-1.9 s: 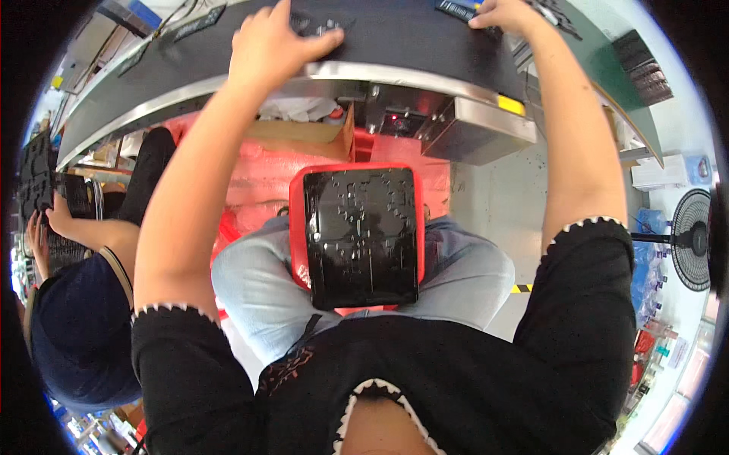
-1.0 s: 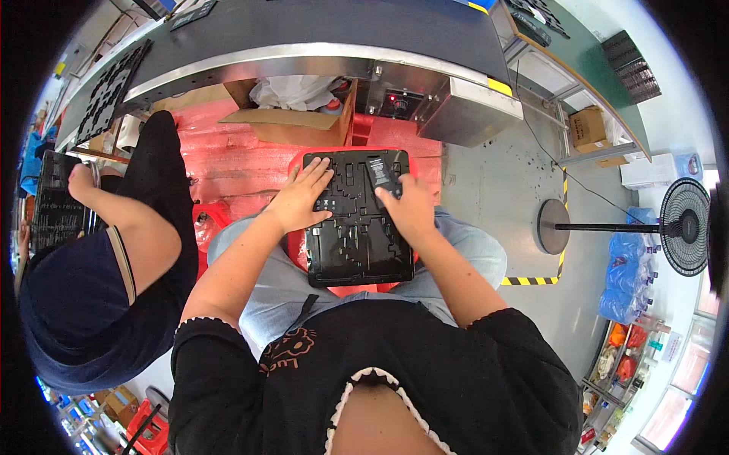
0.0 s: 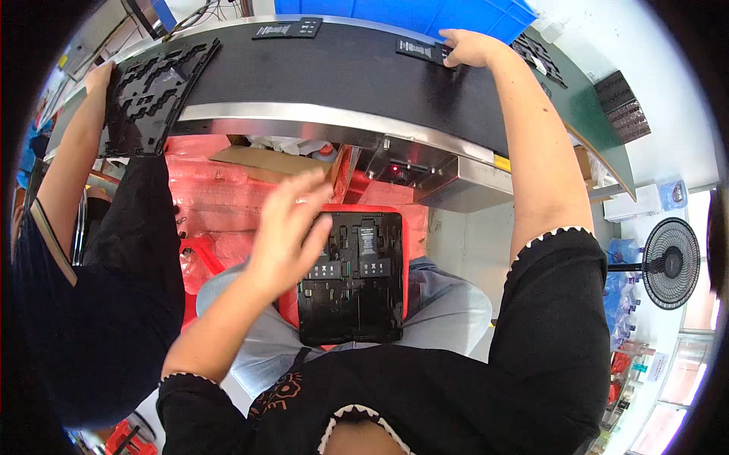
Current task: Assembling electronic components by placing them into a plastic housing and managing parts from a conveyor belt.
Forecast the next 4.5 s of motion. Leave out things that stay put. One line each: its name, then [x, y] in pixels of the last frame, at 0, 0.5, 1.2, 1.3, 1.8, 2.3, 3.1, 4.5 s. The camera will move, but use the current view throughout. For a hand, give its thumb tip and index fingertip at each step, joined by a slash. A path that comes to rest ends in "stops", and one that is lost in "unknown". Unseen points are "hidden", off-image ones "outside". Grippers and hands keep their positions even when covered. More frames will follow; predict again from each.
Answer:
black L-shaped battery: [425, 51] [520, 84] [378, 301] [374, 300] [373, 310] [373, 310] hidden hidden
black L-shaped battery: [289, 28] [350, 19] [331, 314] [328, 314] [324, 305] [320, 293] hidden hidden
black plastic tray: [154, 97] [154, 97] [154, 97] [154, 97] [154, 97] [154, 97] [379, 281] [352, 276]
left hand: [327, 220]/[330, 189] [369, 30]/[321, 11] [329, 327]/[331, 286] [327, 330]/[330, 292] [324, 321]/[328, 290] [313, 322]/[330, 297] [312, 261]/[316, 248] [412, 38]/[368, 18]
right hand: [450, 64]/[444, 28] [533, 91]/[523, 103] [392, 311]/[389, 301] [388, 313]/[388, 303] [393, 279]/[405, 271] [393, 333]/[375, 319] [325, 358]/[320, 338] [500, 77]/[514, 68]

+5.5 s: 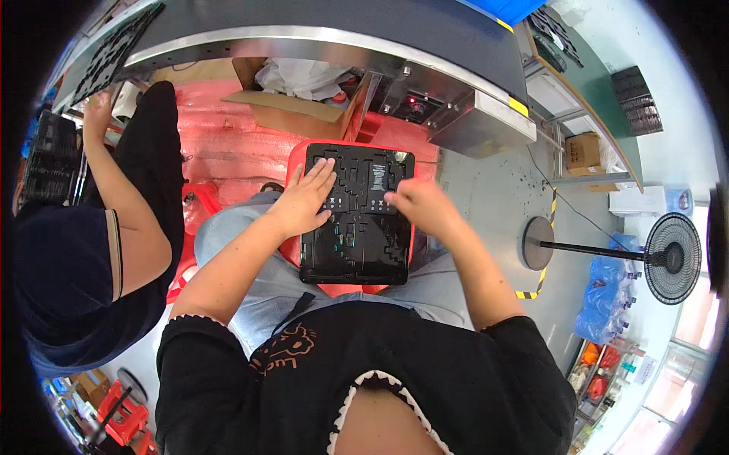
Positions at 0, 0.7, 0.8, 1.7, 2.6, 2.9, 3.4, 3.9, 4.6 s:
black L-shaped battery: hidden outside outside [377, 245] [374, 242] [374, 242] hidden hidden hidden
black L-shaped battery: outside outside outside [329, 247] [326, 240] [326, 240] hidden hidden hidden
black plastic tray: [116, 51] [116, 51] [116, 51] [116, 51] [116, 51] [344, 20] [354, 221] [354, 211] [358, 215]
left hand: [325, 214]/[332, 173] [322, 30]/outside outside [324, 264]/[324, 209] [336, 171]/[321, 144] [286, 26]/[304, 36] [298, 186]/[296, 190] [309, 189]/[298, 179] [290, 165]/[265, 136]
right hand: [389, 194]/[404, 201] [453, 11]/outside [455, 7]/[473, 6] [383, 258]/[394, 268] [383, 281]/[388, 268] [378, 275]/[384, 266] [412, 209]/[398, 227] [394, 212]/[406, 231] outside

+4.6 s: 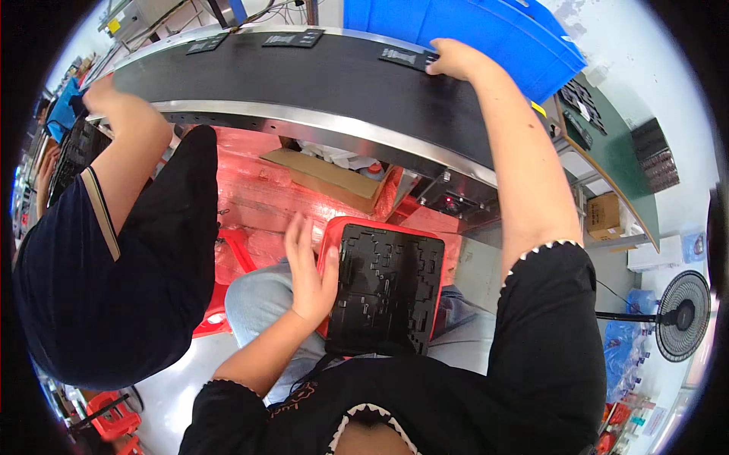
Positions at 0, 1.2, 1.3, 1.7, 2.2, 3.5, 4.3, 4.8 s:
black L-shaped battery: [410, 58] [407, 273] [406, 271] [412, 273] stops
black L-shaped battery: [293, 39] [374, 269] [365, 274] [363, 263] stops
black L-shaped battery: [207, 43] hidden hidden hidden [402, 56] [394, 326] [402, 330] [402, 330]
black L-shaped battery: hidden hidden hidden hidden [278, 37] [383, 287] [357, 332] [357, 332]
black plastic tray: hidden hidden hidden [101, 135] [101, 135] [101, 135] [265, 122] [372, 137]
left hand: [330, 250]/[309, 220] [370, 292]/[371, 229] [363, 293]/[363, 241] [361, 288]/[368, 257] [363, 289]/[375, 256] [360, 294]/[372, 232] [349, 329]/[354, 299] [318, 126]/[327, 131]
right hand: [426, 70]/[431, 53] [413, 289]/[426, 303] [411, 291]/[425, 305] [419, 278]/[433, 279] [418, 51]/[425, 30] [402, 344]/[410, 358] [418, 313]/[431, 320] [424, 340]/[429, 341]

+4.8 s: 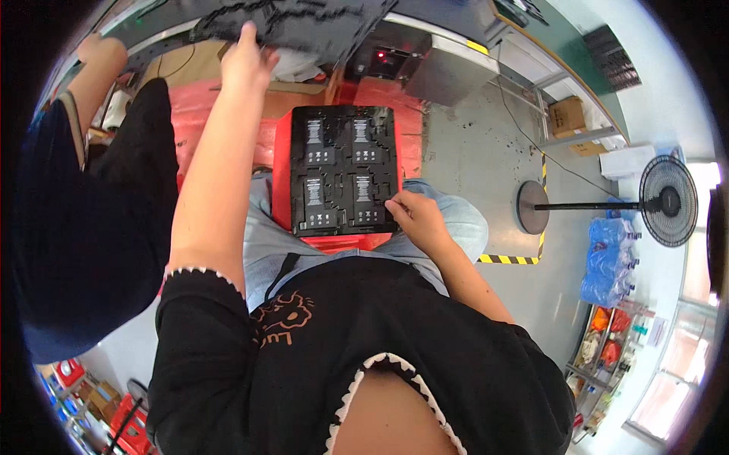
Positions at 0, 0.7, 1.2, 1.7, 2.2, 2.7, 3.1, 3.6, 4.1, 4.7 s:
black plastic tray: [296, 23] [342, 171] stops
black L-shaped battery: hidden outside outside outside outside [321, 38] [360, 148] [363, 147] [355, 141] [355, 141]
black L-shaped battery: hidden [132, 17] [132, 17] [132, 17] [132, 17] [181, 48] [237, 89] [314, 151] hidden hidden
left hand: [249, 27]/[259, 34] [294, 156]/[286, 159] [298, 162]/[290, 157] [306, 167]/[292, 160] [301, 170]/[285, 158] outside outside [318, 166]/[313, 118] [323, 171]/[322, 132] [322, 150]/[308, 115]
right hand: [387, 204]/[394, 207] [376, 158]/[393, 158] [380, 155]/[393, 172] [368, 108]/[397, 120] outside [353, 70]/[372, 77] [367, 161]/[383, 171] [369, 159]/[389, 168] [332, 6]/[339, 9] outside

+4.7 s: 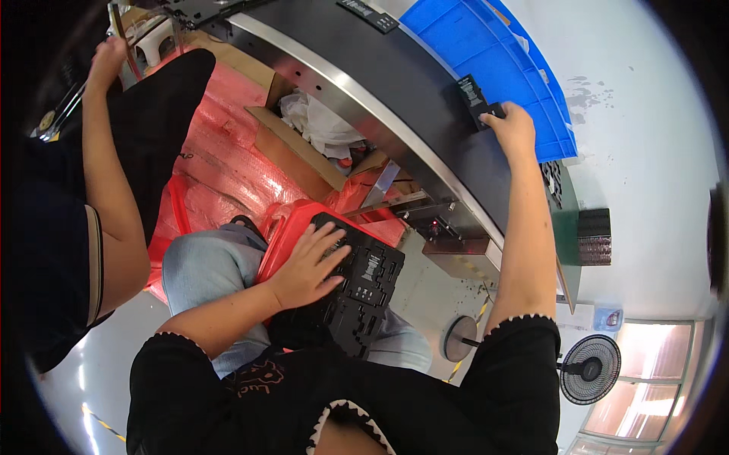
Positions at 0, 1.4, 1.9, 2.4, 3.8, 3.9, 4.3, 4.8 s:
black L-shaped battery: [478, 101] [343, 328] [348, 327] hidden hidden hidden hidden hidden
black L-shaped battery: [368, 14] [302, 322] [303, 318] hidden hidden hidden hidden hidden
black plastic tray: [205, 8] hidden hidden [378, 297] [341, 288] stops
black L-shaped battery: hidden hidden hidden hidden hidden [426, 72] [458, 90] [488, 130]
left hand: [341, 278]/[348, 240] [288, 339]/[315, 302] [297, 335]/[309, 304] [282, 252]/[284, 229] [296, 279]/[292, 253] [295, 280]/[291, 254] [301, 283]/[306, 255] [452, 71]/[421, 14]
right hand: [483, 117]/[497, 113] [348, 344]/[358, 360] [454, 211]/[483, 172] [311, 356]/[311, 348] [341, 298]/[340, 285] [405, 230]/[408, 221] [465, 107]/[478, 90] [488, 148]/[498, 132]

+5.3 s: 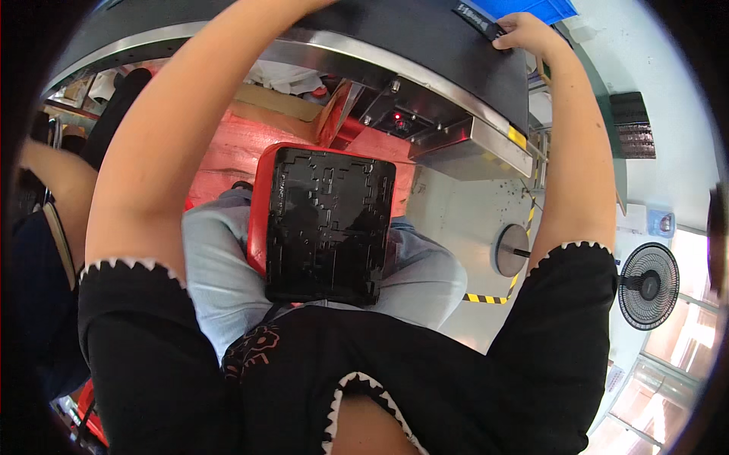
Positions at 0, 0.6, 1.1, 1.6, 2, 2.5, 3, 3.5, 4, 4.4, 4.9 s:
black L-shaped battery: [481, 23] [458, 102] [351, 195] [356, 201] [356, 201] [356, 201] [356, 201] [356, 201] [356, 201] hidden hidden
black L-shaped battery: hidden [295, 213] [302, 194] [302, 194] [302, 194] [302, 194] [302, 194] [302, 194] [302, 194] hidden hidden
black L-shaped battery: hidden hidden hidden outside [453, 1] [516, 48] [351, 267] [349, 262] [349, 269] hidden hidden
black L-shaped battery: hidden hidden hidden hidden outside [374, 3] [451, 105] [299, 271] [302, 265] hidden hidden
black plastic tray: hidden hidden hidden hidden hidden hidden hidden [201, 29] [428, 60] [332, 203] [334, 220]
left hand: outside [291, 231]/[303, 181] [300, 217]/[314, 183] [347, 231]/[351, 197] [347, 220]/[358, 191] outside [440, 121]/[447, 34] [291, 287]/[304, 246] [298, 273]/[298, 241] [255, 226]/[263, 207] [296, 204]/[278, 190]
right hand: [502, 46]/[499, 26] [460, 166]/[479, 117] [349, 227]/[359, 205] [357, 213]/[360, 203] [478, 10]/outside [518, 59]/[530, 67] [363, 287]/[365, 279] [363, 279]/[376, 272] [443, 136]/[444, 84] [277, 346]/[254, 321] [338, 245]/[339, 213]

